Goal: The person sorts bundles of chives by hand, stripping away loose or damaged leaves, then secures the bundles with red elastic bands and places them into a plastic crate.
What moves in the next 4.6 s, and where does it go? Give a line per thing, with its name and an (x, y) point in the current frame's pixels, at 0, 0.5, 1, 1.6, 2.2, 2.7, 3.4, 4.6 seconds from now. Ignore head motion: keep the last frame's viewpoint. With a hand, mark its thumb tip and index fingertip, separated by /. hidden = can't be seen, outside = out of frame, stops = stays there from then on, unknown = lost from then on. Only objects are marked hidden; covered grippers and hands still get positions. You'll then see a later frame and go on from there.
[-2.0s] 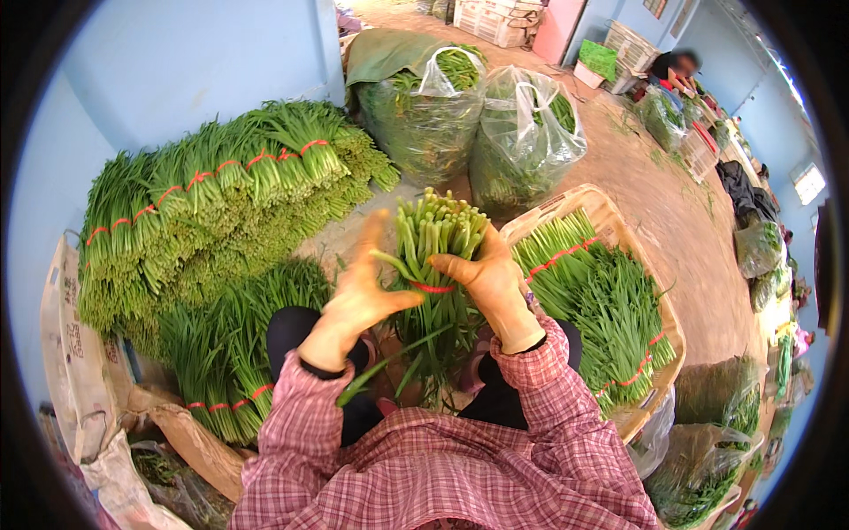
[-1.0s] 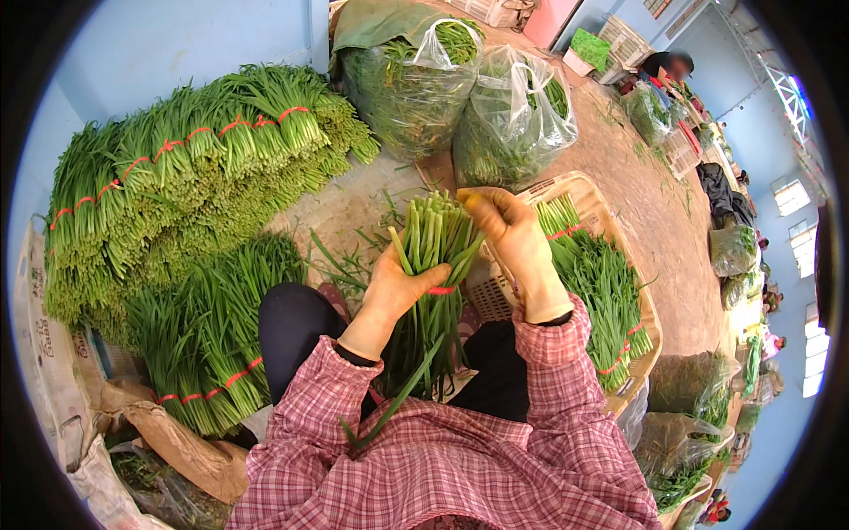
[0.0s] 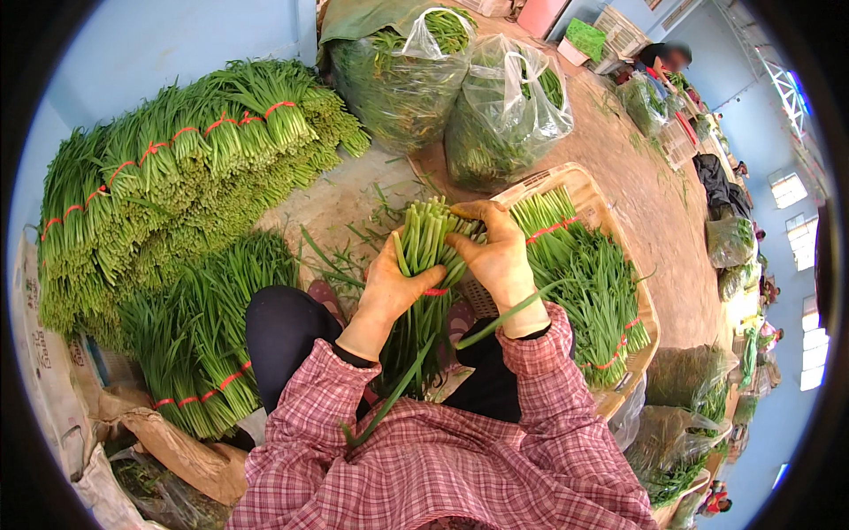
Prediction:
chive bundle with red band: (427, 285) (424, 284) (422, 286) (425, 307) (366, 292) (385, 287) (404, 288) (386, 297)
red cloth rag: hidden hidden hidden (390, 273) (369, 162) (376, 179) (427, 181) (414, 212)
left hand: (443, 270)/(420, 226) (437, 260)/(405, 222) (432, 261)/(400, 224) (432, 325)/(422, 271) (359, 261)/(343, 252) (383, 251)/(361, 235) (407, 253)/(379, 232) (398, 258)/(379, 234)
right hand: (450, 236)/(461, 205) (452, 234)/(457, 206) (454, 227)/(458, 201) (393, 269)/(396, 267) (393, 176)/(393, 167) (396, 200)/(391, 152) (434, 190)/(433, 190) (404, 250)/(411, 232)

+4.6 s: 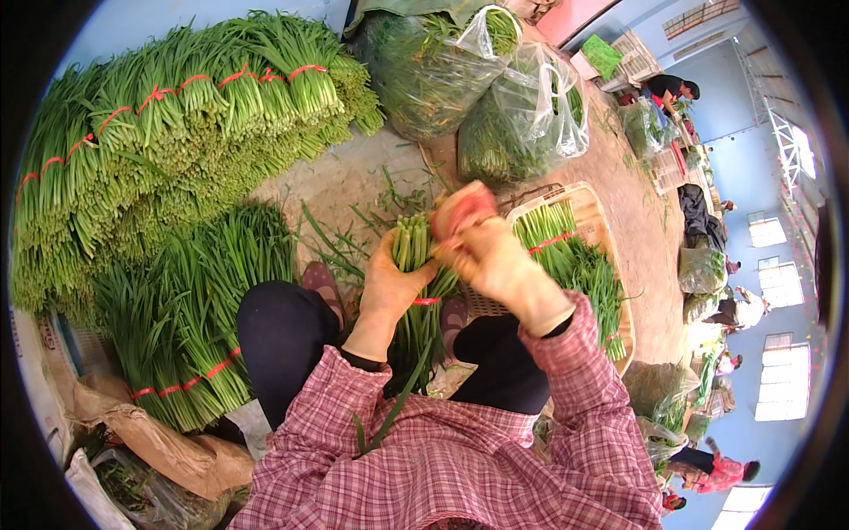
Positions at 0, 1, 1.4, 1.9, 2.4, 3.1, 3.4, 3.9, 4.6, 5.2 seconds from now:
chive bundle with red band: (418, 297) (467, 253) (471, 282) (466, 302) (450, 309) (447, 299) (454, 300) (463, 306) (453, 301) (466, 309)
red cloth rag: (463, 216) (525, 205) (515, 189) (576, 210) (479, 234) (495, 213) (498, 216) (488, 208) (457, 229) (465, 226)
left hand: (437, 259)/(415, 231) (486, 291)/(506, 239) (493, 307)/(469, 210) (490, 295)/(479, 239) (479, 280)/(465, 239) (471, 270)/(450, 232) (464, 248)/(457, 229) (471, 262)/(469, 239) (456, 263)/(449, 229) (486, 285)/(468, 236)
right hand: (449, 254)/(456, 236) (543, 216)/(511, 205) (521, 206)/(514, 195) (595, 211)/(592, 196) (479, 249)/(476, 224) (499, 221)/(493, 200) (505, 223)/(493, 203) (493, 214)/(492, 197) (477, 237)/(478, 221) (490, 225)/(489, 215)

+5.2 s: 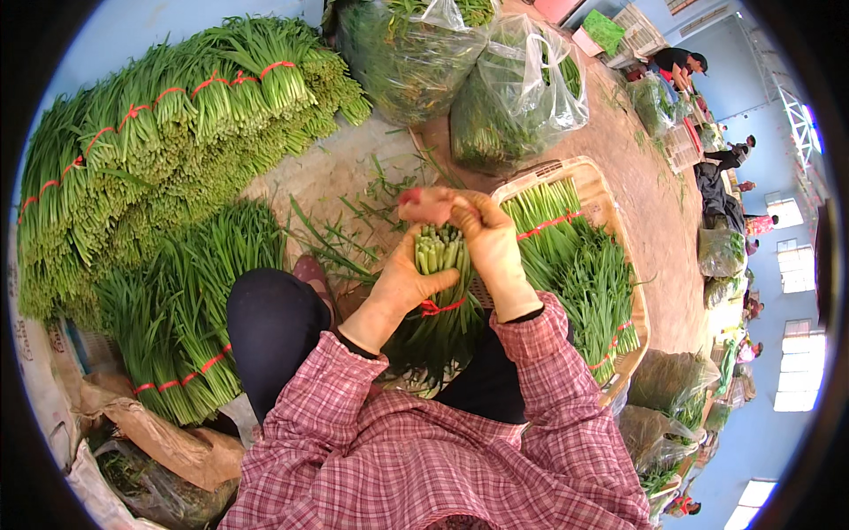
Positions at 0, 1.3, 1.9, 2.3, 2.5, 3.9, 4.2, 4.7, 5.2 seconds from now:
chive bundle with red band: (439, 298) (420, 297) (395, 275) (401, 201) (510, 212) (594, 325) (584, 316) hidden hidden
red cloth rag: (431, 207) (442, 207) (402, 241) stops
left hand: (459, 271)/(440, 219) (442, 272)/(437, 231) (410, 244)/(390, 178) (419, 272)/(406, 209) (474, 261)/(490, 187) (562, 309)/(588, 315) (566, 318)/(576, 316) (287, 236)/(261, 202) (184, 290)/(142, 278)
right hand: (462, 204)/(461, 194) (460, 222)/(447, 204) (389, 299)/(408, 224) (420, 296)/(478, 186) (517, 306)/(581, 206) (563, 376)/(594, 349) (560, 364)/(583, 343) (575, 354)/(594, 335) (592, 299)/(602, 277)

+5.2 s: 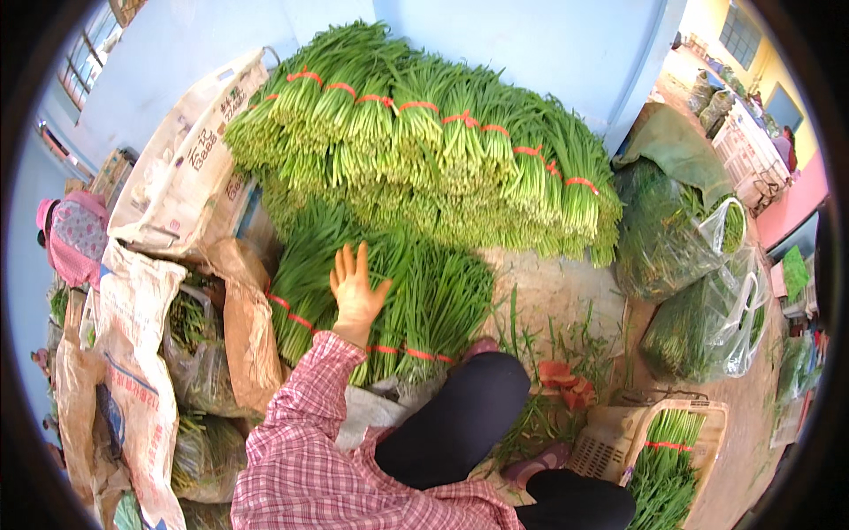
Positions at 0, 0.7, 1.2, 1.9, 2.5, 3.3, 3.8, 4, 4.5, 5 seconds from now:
chive bundle with red band: (460, 119) (454, 113) (471, 98) (629, 336) (598, 367) (593, 373) (598, 369) (592, 370) (595, 373) (596, 382)
left hand: (386, 282)/(361, 242) (452, 159)/(468, 125) (408, 96)/(409, 77) (559, 352)/(557, 301) (579, 366)/(578, 352) (577, 390)/(579, 375) (583, 383)/(585, 371) (582, 382)/(581, 370) (597, 388)/(593, 360) (577, 368)/(548, 344)
right hand: (648, 514)/(669, 502) (644, 461)/(649, 443) (584, 411)/(585, 397) (612, 359)/(618, 343) (627, 403)/(643, 396) (636, 315)/(648, 294) (696, 296)/(691, 286) (633, 340)/(642, 320) (586, 394)/(607, 379) (591, 403)/(594, 386)

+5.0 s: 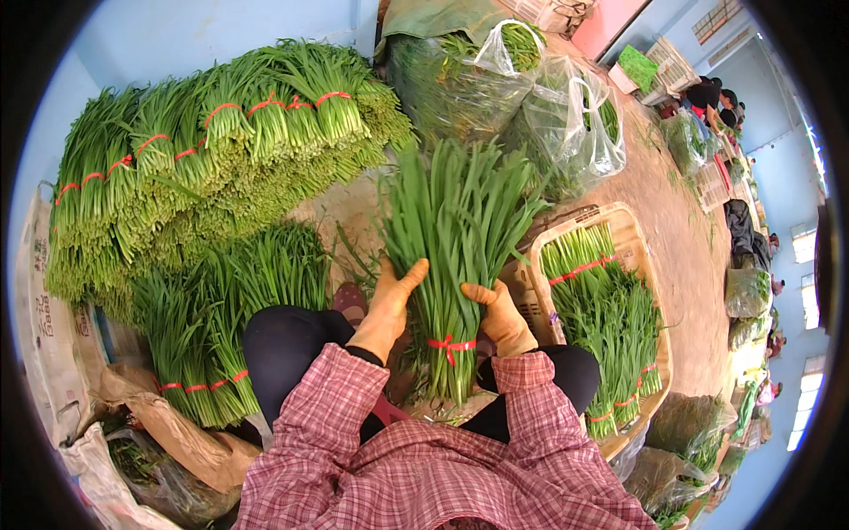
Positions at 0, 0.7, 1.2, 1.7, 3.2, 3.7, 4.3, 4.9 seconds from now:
left hand: (425, 262)/(393, 256) (420, 260)/(420, 254) (415, 260)/(416, 258) (427, 265)/(425, 257) (445, 272)/(440, 259) (436, 263)/(429, 255) (456, 272)/(449, 254) (456, 271)/(447, 255)
right hand: (463, 287)/(460, 268) (477, 262)/(476, 256) (462, 232)/(462, 214) (433, 253)/(427, 233) (483, 232)/(482, 213) (532, 219)/(556, 193) (473, 256)/(491, 212) (484, 239)/(489, 234)

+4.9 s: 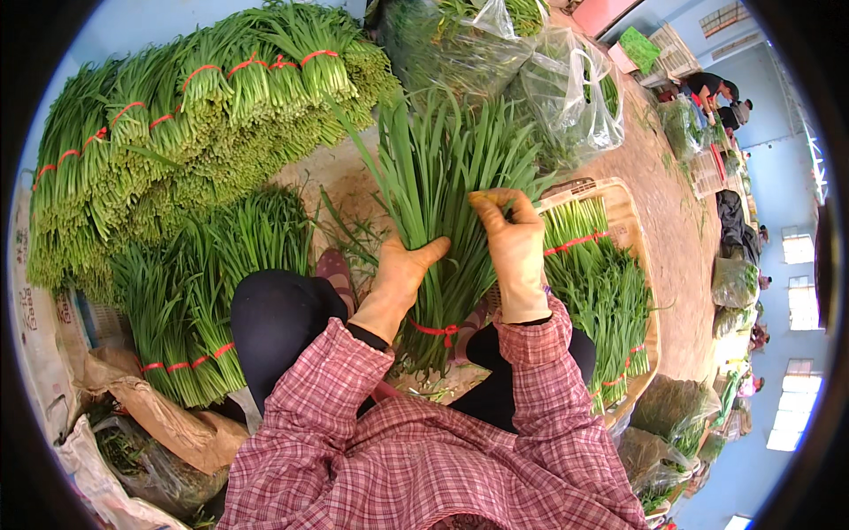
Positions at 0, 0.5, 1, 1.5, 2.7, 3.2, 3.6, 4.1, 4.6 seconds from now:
chive bundle with red band: (444, 238) (438, 226) (431, 245) (440, 243) (454, 217) (488, 295) (459, 299) (460, 307) (452, 293)
left hand: (445, 239)/(435, 222) (445, 231)/(429, 210) (389, 224)/(364, 217) (424, 236)/(416, 224) (375, 219)/(406, 216) (467, 294)/(458, 214) (484, 292)/(465, 230) (475, 295)/(453, 237) (474, 290)/(454, 226)
right hand: (477, 206)/(482, 200) (435, 274)/(473, 227) (456, 262)/(454, 248) (467, 248)/(460, 237) (516, 262)/(532, 231) (491, 279)/(533, 235) (510, 287)/(552, 250) (502, 276)/(509, 262) (499, 300)/(526, 260)

